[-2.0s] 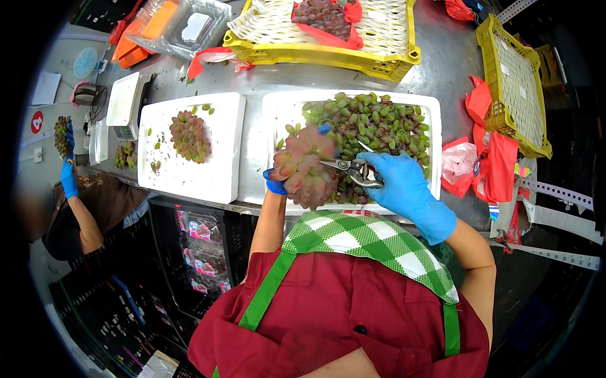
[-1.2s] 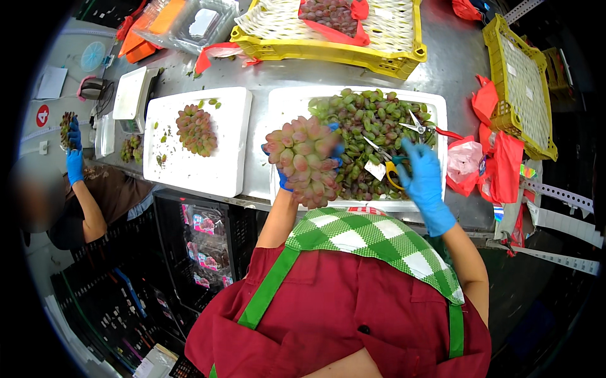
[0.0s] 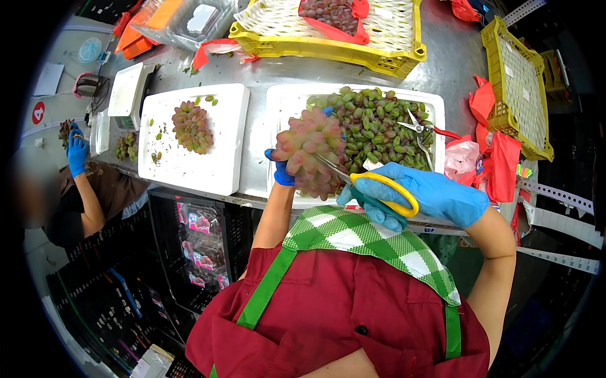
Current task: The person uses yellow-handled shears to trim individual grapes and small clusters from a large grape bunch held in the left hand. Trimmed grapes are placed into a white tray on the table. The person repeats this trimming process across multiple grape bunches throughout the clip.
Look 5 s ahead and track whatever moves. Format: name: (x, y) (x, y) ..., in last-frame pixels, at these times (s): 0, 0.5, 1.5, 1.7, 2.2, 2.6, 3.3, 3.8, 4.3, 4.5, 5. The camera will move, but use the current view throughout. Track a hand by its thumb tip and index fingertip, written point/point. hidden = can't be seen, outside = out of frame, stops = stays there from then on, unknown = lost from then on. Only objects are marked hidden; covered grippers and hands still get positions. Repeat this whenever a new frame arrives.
large red-green grape bunch: (311, 152) (313, 148) (321, 158) (321, 158) (321, 158) (324, 158) stops
yellow and green handled scissors: (358, 181) (357, 173) (373, 179) (370, 174) (367, 169) (365, 148) (363, 103) (376, 117) (372, 120) (369, 122) (392, 130)
left hand: (311, 136)/(319, 128) (299, 137)/(309, 121) (322, 138)/(337, 122) (323, 134)/(338, 118) (323, 134)/(337, 118) (323, 133)/(338, 117) (331, 135)/(345, 120) (330, 133)/(344, 117) (332, 135)/(346, 120) stops
right hand: (364, 200)/(349, 207) (361, 194)/(347, 190) (376, 196)/(375, 169) (374, 189)/(373, 161) (370, 185)/(367, 155) (372, 157)/(362, 131) (366, 111)/(357, 88) (401, 118)/(386, 102) (394, 125)/(371, 103) (390, 122)/(366, 102) (405, 135)/(389, 114)

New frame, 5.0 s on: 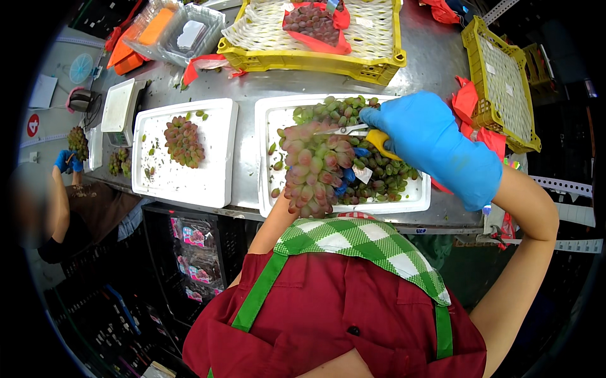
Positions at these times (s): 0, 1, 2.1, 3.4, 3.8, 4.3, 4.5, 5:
large red-green grape bunch: (315, 167) (312, 167) (312, 171) (319, 170) (325, 168) stops
yellow and green handled scissors: (374, 133) (367, 176) (376, 182) (361, 182) (376, 185) (377, 177) (378, 166) (378, 173)
left hand: (318, 146)/(329, 132) (324, 151)/(327, 144) (325, 152)/(329, 149) (334, 156)/(333, 152) (329, 148)/(335, 145) (329, 146)/(336, 142) stops
right hand: (387, 138)/(370, 119) (367, 190)/(367, 162) (378, 199)/(378, 170) (363, 196)/(364, 181) (373, 205)/(378, 177) (375, 195)/(379, 168) (383, 184)/(381, 157) (380, 185)/(379, 162)

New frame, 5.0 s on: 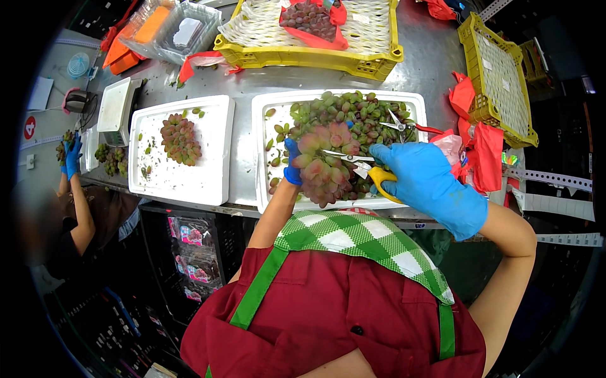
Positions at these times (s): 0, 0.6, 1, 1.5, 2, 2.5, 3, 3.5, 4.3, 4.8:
large red-green grape bunch: (326, 163) (322, 163) (323, 163) (331, 166) (316, 156) (317, 153) (323, 157) (314, 153) (324, 159) hidden
yellow and green handled scissors: (377, 167) (379, 174) (380, 173) (386, 173) (389, 167) (377, 165) (379, 165) (400, 156) (376, 169) (380, 165)
left hand: (326, 141)/(336, 134) (318, 148)/(334, 135) (319, 149)/(337, 136) (297, 139)/(343, 127) (305, 131)/(329, 115) (295, 121)/(324, 111) (309, 125)/(339, 121) (285, 125)/(319, 115) (291, 129)/(333, 123) unknown
right hand: (380, 180)/(378, 156) (386, 188)/(377, 157) (388, 190)/(380, 159) (392, 183)/(382, 160) (389, 176)/(390, 152) (369, 176)/(370, 147) (375, 179)/(379, 144) (398, 163)/(405, 134) (375, 178)/(375, 156) (379, 177)/(376, 152)

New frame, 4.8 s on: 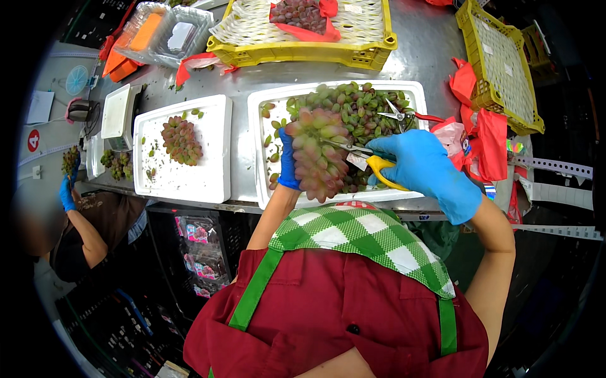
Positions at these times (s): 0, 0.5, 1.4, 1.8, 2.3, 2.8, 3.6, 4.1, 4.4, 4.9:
large red-green grape bunch: hidden hidden hidden hidden hidden (291, 152) (323, 138) (314, 145) (291, 144) (297, 141)
yellow and green handled scissors: (375, 157) (378, 173) (368, 159) (372, 161) (381, 154) (371, 163) (359, 134) (353, 137) (352, 143) (353, 146)
right hand: (374, 169)/(371, 143) (382, 182)/(377, 156) (379, 163)/(368, 148) (382, 167)/(369, 151) (384, 167)/(376, 138) (367, 179)/(366, 149) (343, 140)/(349, 116) (338, 148)/(342, 123) (340, 158)/(341, 122) (339, 162)/(342, 122)

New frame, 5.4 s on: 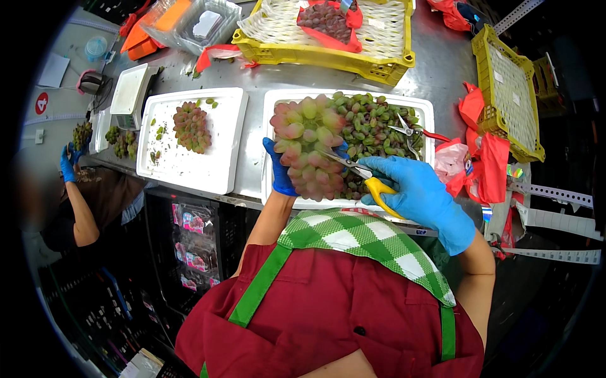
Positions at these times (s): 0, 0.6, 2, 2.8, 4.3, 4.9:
large red-green grape bunch: (309, 146) (313, 150) hidden hidden hidden (323, 151)
yellow and green handled scissors: (372, 179) (364, 176) (364, 164) (370, 169) (384, 169) (364, 140)
right hand: (368, 194)/(366, 161) (361, 192)/(363, 165) (367, 178)/(369, 159) (375, 184)/(378, 162) (380, 178)/(375, 155) (351, 146)/(345, 130)

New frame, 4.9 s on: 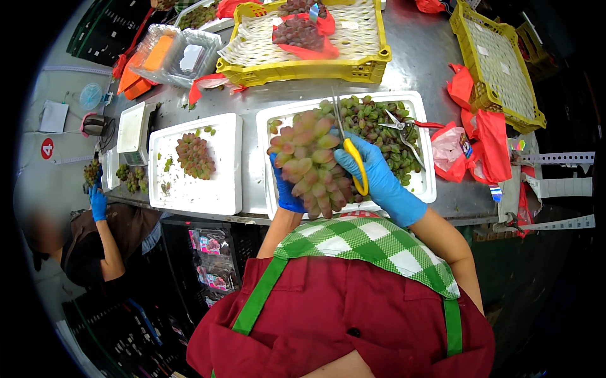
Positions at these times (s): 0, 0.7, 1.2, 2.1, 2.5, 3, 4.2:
large red-green grape bunch: (312, 162) (307, 168) (305, 168) (314, 167) (325, 175) (331, 175) (342, 176)
yellow and green handled scissors: (347, 144) (374, 160) (382, 159) (396, 150) (380, 152) (376, 150) (384, 163)
left hand: (285, 147)/(310, 132) (280, 135)/(311, 118) (273, 141)/(303, 122) (275, 140)/(313, 133) (294, 156)/(322, 148) (309, 155)/(326, 147) (313, 153)/(330, 148)
right hand: (334, 152)/(328, 137) (389, 164)/(355, 134) (395, 172)/(371, 140) (398, 159)/(391, 132) (396, 159)/(370, 139) (393, 153)/(371, 139) (386, 173)/(386, 162)

